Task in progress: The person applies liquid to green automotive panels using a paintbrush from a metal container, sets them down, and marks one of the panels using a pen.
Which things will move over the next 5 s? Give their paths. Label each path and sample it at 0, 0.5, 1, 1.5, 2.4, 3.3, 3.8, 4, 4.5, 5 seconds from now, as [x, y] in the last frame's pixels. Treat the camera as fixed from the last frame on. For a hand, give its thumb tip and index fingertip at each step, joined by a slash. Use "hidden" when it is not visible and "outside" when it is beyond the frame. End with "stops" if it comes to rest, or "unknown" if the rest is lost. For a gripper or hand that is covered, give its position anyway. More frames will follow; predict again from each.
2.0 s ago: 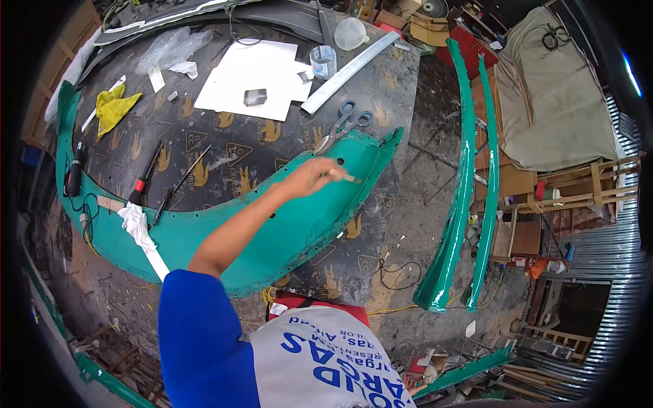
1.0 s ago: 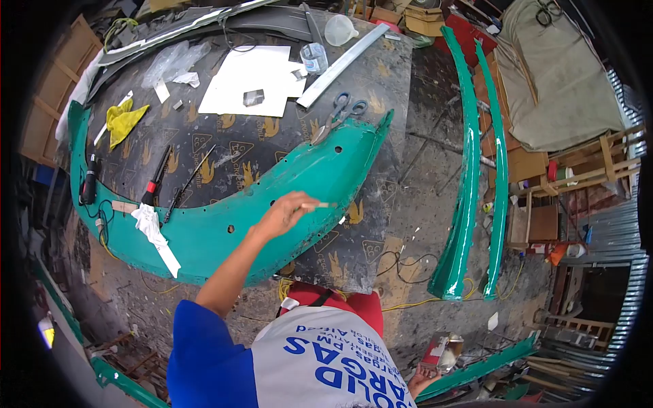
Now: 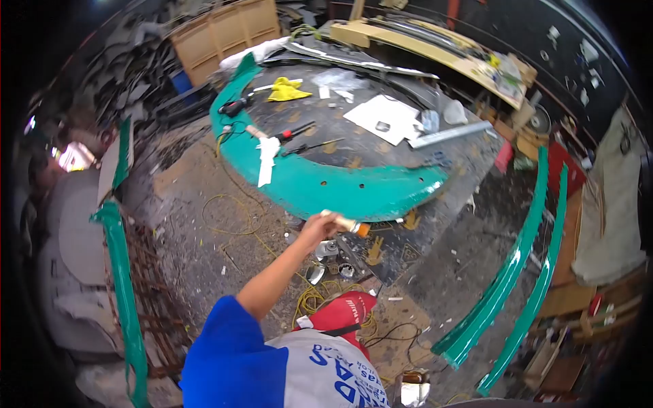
wooden-handled paintbrush: [348, 223] [210, 274] [154, 276] [138, 247] [141, 147] [194, 78] [217, 70] [225, 71] [241, 53] [251, 54]
cut-open metal container: [414, 389] [358, 312] [238, 232] [189, 184] [171, 137] [198, 84] [215, 73] [223, 71] [233, 75] [227, 92]
left hand: [334, 214]/[340, 217] [201, 277]/[206, 275] [147, 281]/[152, 279] [131, 252]/[135, 250] [134, 148]/[138, 148] [191, 79]/[193, 77] [217, 68]/[218, 69] [224, 69]/[226, 70] [239, 51]/[241, 52] [250, 54]/[250, 56]
right hand: [417, 390]/[419, 386] [374, 323]/[374, 322] [249, 236]/[253, 238] [195, 182]/[198, 185] [169, 136]/[179, 139] [195, 84]/[204, 85] [210, 74]/[218, 78] [219, 72]/[227, 76] [224, 75]/[234, 80] [213, 86]/[218, 98]

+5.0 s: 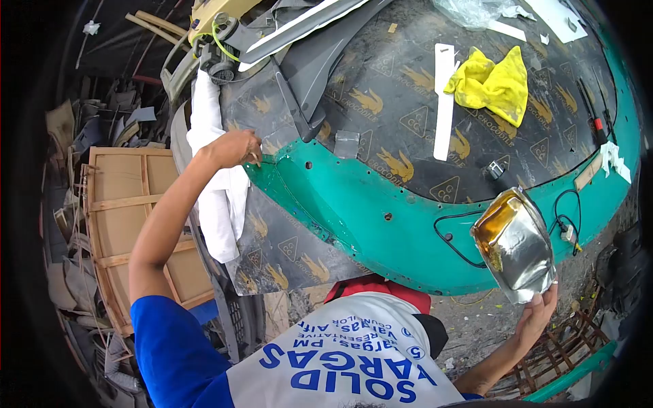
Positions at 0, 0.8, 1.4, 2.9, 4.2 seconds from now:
cut-open metal container: [514, 246] [501, 246] [494, 248] [476, 251] [474, 253]
left hand: [253, 162]/[262, 163] [269, 150]/[272, 149] [270, 162]/[265, 160] [262, 161]/[266, 159] [268, 152]/[268, 150]
right hand: [539, 295]/[549, 267] [529, 294]/[539, 263] [524, 294]/[533, 260] [506, 295]/[519, 258] [501, 293]/[517, 256]

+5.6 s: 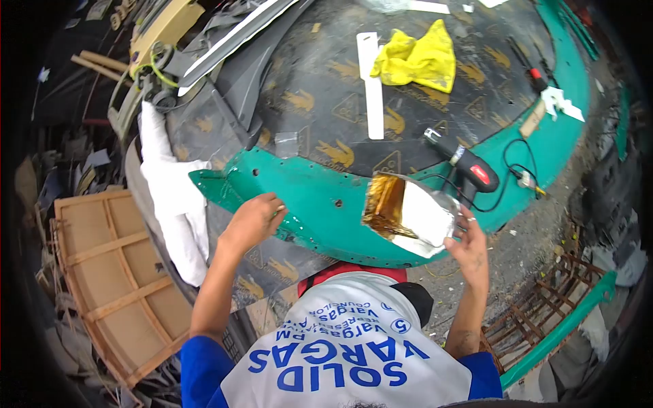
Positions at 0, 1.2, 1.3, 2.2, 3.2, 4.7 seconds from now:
wooden-handled paintbrush: [280, 209] [348, 348] [385, 343] [548, 296] [580, 178] [540, 126]
cut-open metal container: [410, 214] [414, 335] [433, 345] [540, 322] [556, 143] [537, 100]
left hand: [283, 213]/[281, 212] [334, 352]/[343, 349] [364, 344]/[373, 335] [548, 293]/[546, 288] [578, 189]/[577, 177] [541, 136]/[543, 120]
right hand: [443, 242]/[458, 206] [425, 361]/[448, 337] [438, 367]/[460, 345] [534, 343]/[536, 333] [572, 166]/[564, 156] [555, 124]/[544, 119]

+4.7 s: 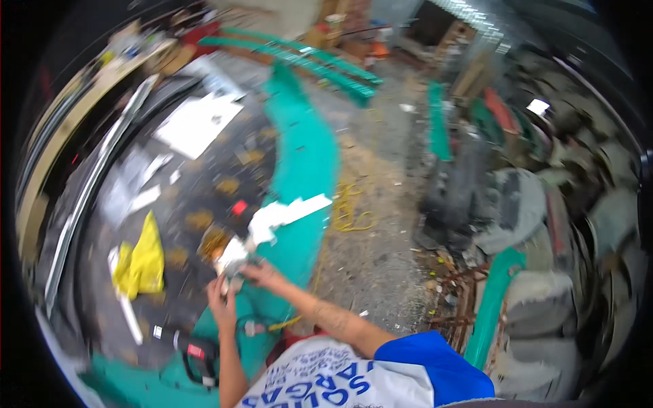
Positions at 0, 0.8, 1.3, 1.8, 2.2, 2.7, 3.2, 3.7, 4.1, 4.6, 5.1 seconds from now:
wooden-handled paintbrush: [223, 285] [218, 286] [232, 281] [232, 282] [239, 287] [222, 286] [203, 259] stops
left hand: [231, 292]/[223, 277] [230, 293]/[228, 293] [246, 288]/[243, 290] [246, 292]/[244, 295] [239, 297]/[242, 303] [237, 289]/[244, 295] [215, 267]/[218, 278] [208, 265]/[210, 278] [208, 262]/[210, 276] [182, 298]/[182, 305] [212, 362]/[192, 362]
right hand: [244, 267]/[247, 259] [349, 306]/[349, 305] [361, 316]/[361, 315] [355, 316]/[357, 315] [354, 312]/[355, 312] [358, 309]/[359, 308] [358, 313]/[360, 311] [360, 316]/[361, 316] [361, 316]/[361, 317] [359, 317]/[361, 317] [361, 294]/[361, 294]

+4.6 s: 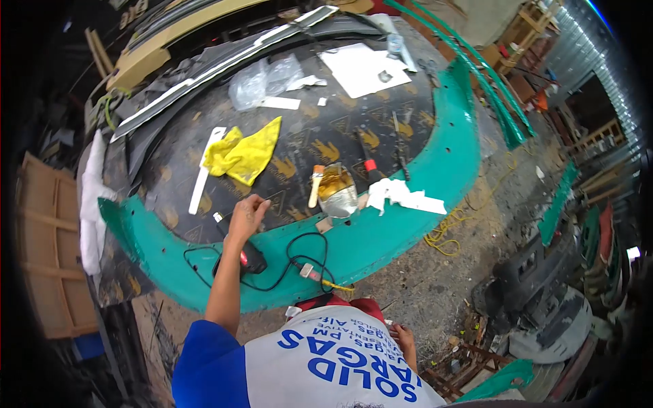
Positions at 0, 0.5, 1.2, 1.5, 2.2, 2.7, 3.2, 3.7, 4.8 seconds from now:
black heat gun: [248, 257] [243, 252] [223, 315] [211, 315] [189, 368] [225, 333] [248, 267] [247, 261] [249, 258]
white power plug adapter: [308, 271] [308, 271] [308, 271] [308, 271] [340, 333] [333, 320] [308, 274] [320, 282] [318, 281]
left hand: [270, 205]/[265, 212] [246, 273]/[228, 261] [234, 328]/[224, 322] [232, 321]/[230, 326] [210, 367]/[208, 364] [243, 350]/[223, 339] [254, 288]/[235, 276] [247, 288]/[228, 262] [211, 312]/[197, 287]
right hand: [394, 323]/[393, 324] [409, 306]/[408, 306] [415, 316]/[414, 317] [365, 310]/[362, 288] [338, 344]/[334, 330] [328, 339]/[329, 317] [310, 288]/[312, 270] [315, 300]/[323, 271] [402, 140]/[409, 143]

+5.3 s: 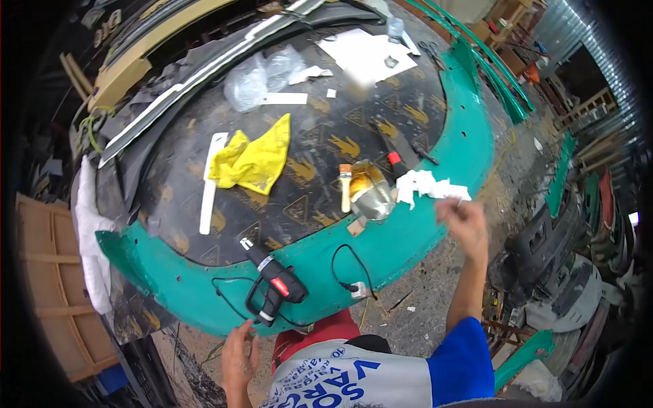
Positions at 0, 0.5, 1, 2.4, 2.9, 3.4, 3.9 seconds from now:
thin dark pen: [457, 204] [187, 381] [87, 338] [88, 236] [88, 237] [90, 240] [94, 248]
left hand: [255, 340]/[247, 321] [200, 378]/[195, 372] [90, 327]/[92, 325] [94, 234]/[94, 235] [94, 235]/[94, 236] [95, 238]/[95, 237] [98, 247]/[98, 242]
right hand: [440, 211]/[435, 208] [199, 384]/[199, 378] [151, 261]/[156, 256] [155, 238]/[160, 236] stops

